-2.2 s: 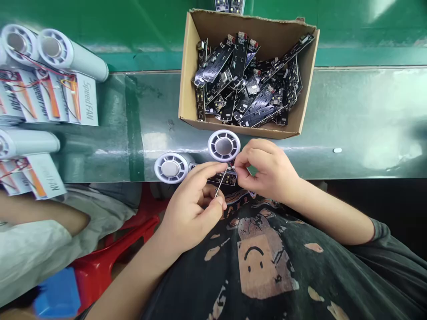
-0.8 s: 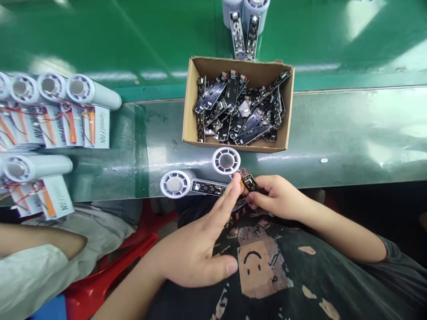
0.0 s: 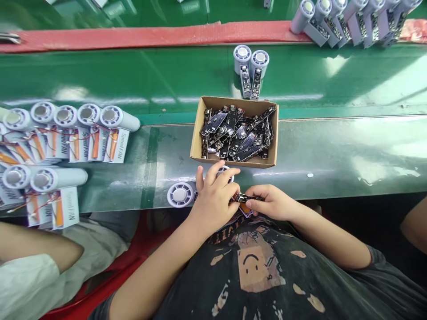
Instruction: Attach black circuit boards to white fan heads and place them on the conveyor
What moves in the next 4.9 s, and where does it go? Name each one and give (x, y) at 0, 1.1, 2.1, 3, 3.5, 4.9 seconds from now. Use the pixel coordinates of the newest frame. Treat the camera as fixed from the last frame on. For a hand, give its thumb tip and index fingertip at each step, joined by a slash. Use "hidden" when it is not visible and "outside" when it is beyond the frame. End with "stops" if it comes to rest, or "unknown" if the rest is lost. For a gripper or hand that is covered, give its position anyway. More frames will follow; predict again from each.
white handheld fan body: (225, 173) (221, 177) (225, 178) (233, 184) (228, 186) (228, 183)
black circuit board: (248, 197) (244, 189) (243, 187) (241, 186) (238, 189) (237, 187)
left hand: (232, 194)/(236, 198) (227, 196)/(229, 194) (227, 182)/(232, 173) (232, 191)/(234, 186) (227, 194)/(231, 183) (233, 189)/(236, 181)
right hand: (243, 205)/(247, 208) (241, 192)/(247, 200) (247, 189)/(240, 185) (244, 192)/(240, 183) (244, 194)/(240, 186) (238, 193)/(235, 182)

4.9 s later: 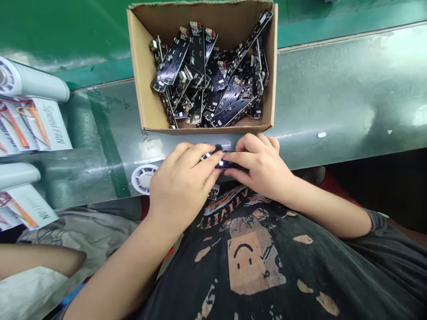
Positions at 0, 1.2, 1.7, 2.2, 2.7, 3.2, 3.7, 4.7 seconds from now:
white handheld fan body: (212, 159) (225, 164) (226, 165) (223, 165) (218, 171) (204, 160) (208, 165) (205, 144)
white fan with circuit board: (144, 179) (144, 179) (144, 179) (144, 179) (144, 179) (171, 171) (159, 170) (161, 161)
black circuit board: (225, 163) (240, 163) (242, 165) (241, 165) (239, 168) (225, 172) (217, 186) (213, 184)
left hand: (218, 167)/(222, 155) (228, 165)/(231, 158) (225, 166)/(232, 158) (228, 165)/(231, 158) (147, 190)/(140, 160) (173, 181)/(134, 163) (193, 189)/(185, 174) (188, 195)/(191, 165)
right hand: (227, 170)/(222, 156) (261, 165)/(257, 155) (256, 166)/(246, 158) (255, 166)/(248, 160) (239, 172)/(233, 161) (225, 182)/(216, 155) (212, 191)/(208, 169) (201, 193)/(210, 150)

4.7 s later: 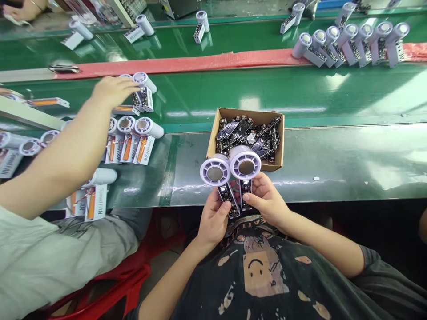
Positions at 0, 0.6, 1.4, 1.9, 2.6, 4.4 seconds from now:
left hand: (230, 200)/(230, 184) (230, 197)/(230, 184) (232, 199)/(232, 185) (231, 202)/(232, 185) (232, 199)/(232, 185) (153, 172)/(160, 164)
right hand: (242, 196)/(244, 175) (242, 193)/(244, 176) (243, 196)/(246, 177) (246, 199)/(246, 177) (243, 204)/(243, 175) (305, 160)/(301, 148)

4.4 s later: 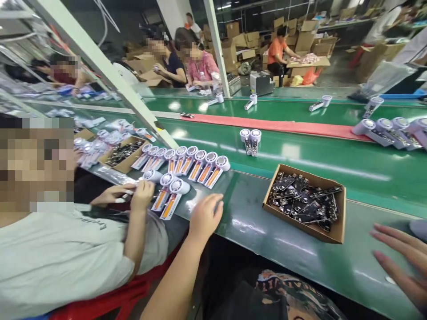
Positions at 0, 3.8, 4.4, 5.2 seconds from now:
cardboard box of circuit boards: (306, 203) hidden (319, 226) (334, 219)
white fan with orange battery: hidden (269, 190) (269, 190) (277, 195)
bunch of three white fans: hidden (181, 158) (208, 172) (208, 177)
left hand: (221, 202)/(225, 196) (189, 166)/(179, 162) (218, 185)/(203, 172) (285, 202)/(287, 190)

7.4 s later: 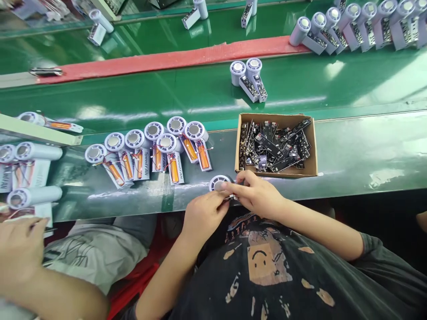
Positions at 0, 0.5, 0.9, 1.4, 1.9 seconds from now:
black circuit board: (230, 196) (209, 194) (211, 196) (220, 197) (225, 205)
left hand: (225, 198)/(231, 195) (223, 195)/(221, 186) (221, 197)/(221, 189) (225, 195)/(225, 196) (229, 200)/(230, 202)
right hand: (239, 192)/(223, 184) (233, 197)/(236, 196) (233, 196)/(232, 192) (232, 199)/(229, 195) (234, 196)/(229, 193)

